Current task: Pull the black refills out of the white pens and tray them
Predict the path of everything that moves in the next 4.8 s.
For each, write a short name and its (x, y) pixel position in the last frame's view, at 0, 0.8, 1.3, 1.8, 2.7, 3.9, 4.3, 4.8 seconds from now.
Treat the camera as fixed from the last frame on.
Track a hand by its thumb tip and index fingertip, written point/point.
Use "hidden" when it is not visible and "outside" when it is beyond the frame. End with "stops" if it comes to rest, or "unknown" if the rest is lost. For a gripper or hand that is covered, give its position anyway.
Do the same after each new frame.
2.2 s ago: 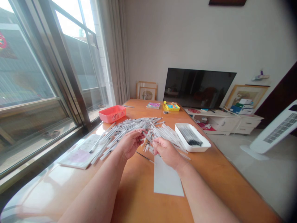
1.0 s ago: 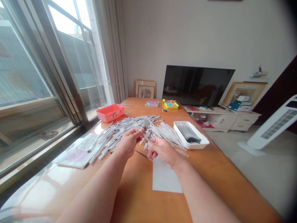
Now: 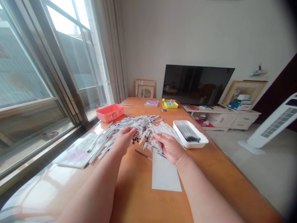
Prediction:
white pen: (157, 141) (162, 141) (162, 139) (161, 139) (161, 139) (162, 131) stops
left hand: (138, 129)/(138, 131) (137, 140)/(141, 141) (131, 137)/(132, 135) unknown
right hand: (155, 135)/(153, 137) (161, 132)/(160, 135) (162, 131)/(163, 134) (163, 133)/(162, 134) (164, 132)/(163, 134) (162, 131)/(163, 131) (160, 131)/(162, 131) (161, 130)/(160, 132)

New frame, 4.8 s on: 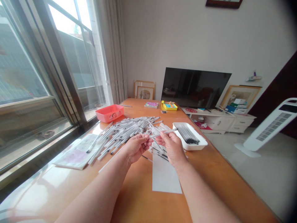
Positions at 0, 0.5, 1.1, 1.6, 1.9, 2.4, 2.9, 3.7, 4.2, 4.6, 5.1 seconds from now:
white pen: (162, 133) (161, 134) (162, 133) (163, 132) (163, 134) (164, 128) (163, 129) (167, 130) (183, 130) (192, 130) hidden
left hand: (149, 138)/(149, 138) (149, 137)/(148, 137) (148, 137)/(148, 137) (150, 139)/(149, 138) (150, 139)/(150, 138) (153, 138)/(152, 137) (152, 138)/(151, 137) (151, 136)/(151, 135) (149, 136)/(148, 135) (147, 135)/(146, 134) (140, 130)/(139, 130)
right hand: (162, 132)/(161, 134) (161, 132)/(160, 134) (161, 132)/(159, 134) (161, 132)/(159, 134) (161, 132)/(160, 134) (157, 137)/(154, 140) (163, 132)/(160, 132) (183, 125)/(181, 126) unknown

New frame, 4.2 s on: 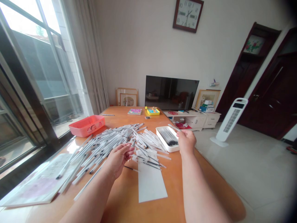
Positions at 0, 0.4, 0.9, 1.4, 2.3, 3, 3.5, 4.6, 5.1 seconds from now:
white pen: (164, 135) (172, 133) hidden hidden hidden hidden hidden hidden hidden
white pen barrel: hidden hidden hidden hidden hidden (129, 142) hidden (142, 146) (142, 145)
thin black refill: hidden hidden hidden hidden hidden hidden (151, 132) (159, 133) (152, 138)
left hand: (132, 146)/(131, 145) (130, 145)/(130, 145) (122, 142)/(121, 141) (110, 142)/(110, 141) (122, 153)/(123, 154) (126, 149)/(126, 149) unknown

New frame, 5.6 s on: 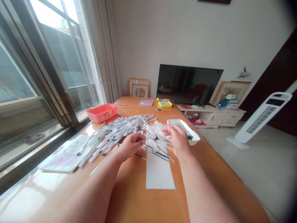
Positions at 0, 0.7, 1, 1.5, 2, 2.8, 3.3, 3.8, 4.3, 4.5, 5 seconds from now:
white pen barrel: (152, 135) (142, 126) (141, 126) (141, 126) (142, 126) (145, 128) (151, 133) (153, 134) stops
thin black refill: hidden hidden hidden hidden (151, 140) (159, 131) (167, 126) (167, 126) (162, 129) (161, 131) (157, 133)
left hand: (147, 141)/(145, 142) (140, 135)/(138, 136) (139, 135)/(137, 136) (139, 135)/(137, 137) (140, 135)/(137, 136) (142, 136)/(139, 138) (144, 141)/(143, 141) (146, 142)/(144, 142) stops
right hand: (168, 126)/(165, 127) (161, 139)/(157, 139) (159, 138)/(156, 138) (158, 140)/(155, 138) (157, 139)/(155, 140) (156, 134)/(157, 133) (166, 128)/(167, 127) (165, 129)/(164, 128) (165, 129)/(164, 128) stops

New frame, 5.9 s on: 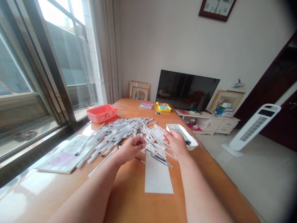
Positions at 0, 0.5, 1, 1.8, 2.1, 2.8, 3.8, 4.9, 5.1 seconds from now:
white pen barrel: (155, 140) (155, 139) (155, 139) (157, 139) (156, 140) (157, 140) (155, 139) (162, 137) (162, 137)
left hand: (148, 145)/(145, 146) (148, 145)/(146, 147) (150, 145)/(147, 147) (152, 142)/(152, 151) (153, 147)/(149, 149) (154, 146)/(150, 151) (147, 137)/(147, 141) (134, 141)/(138, 139) (138, 142)/(141, 138)
right hand: (166, 130)/(166, 137) (167, 129)/(166, 136) (166, 129)/(166, 135) (166, 129)/(164, 135) (164, 130)/(164, 136) (164, 130)/(164, 136) (165, 129)/(164, 134) (171, 128)/(169, 133) (172, 128)/(169, 133)

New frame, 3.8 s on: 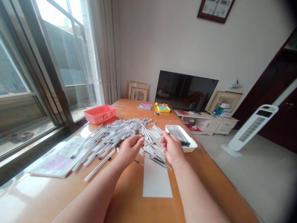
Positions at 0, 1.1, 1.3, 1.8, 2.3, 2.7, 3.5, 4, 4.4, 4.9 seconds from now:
white pen barrel: (154, 141) (161, 138) (161, 139) (160, 139) (161, 140) (161, 139) (160, 140) (160, 140) (155, 138) (150, 139)
left hand: (145, 139)/(145, 143) (132, 143)/(136, 140) (136, 144)/(140, 140) (133, 143)/(137, 142) (132, 145)/(136, 144) (135, 141)/(138, 140) (135, 149)/(139, 147) (134, 150)/(139, 147) (138, 139)/(137, 139) (137, 138)/(136, 138)
right hand: (164, 131)/(162, 136) (170, 130)/(168, 135) (171, 130)/(168, 135) (170, 130)/(168, 135) (170, 131)/(168, 135) (170, 131)/(168, 135) (169, 131)/(168, 135) (169, 131)/(168, 136) (164, 133)/(164, 136) (159, 134)/(159, 137)

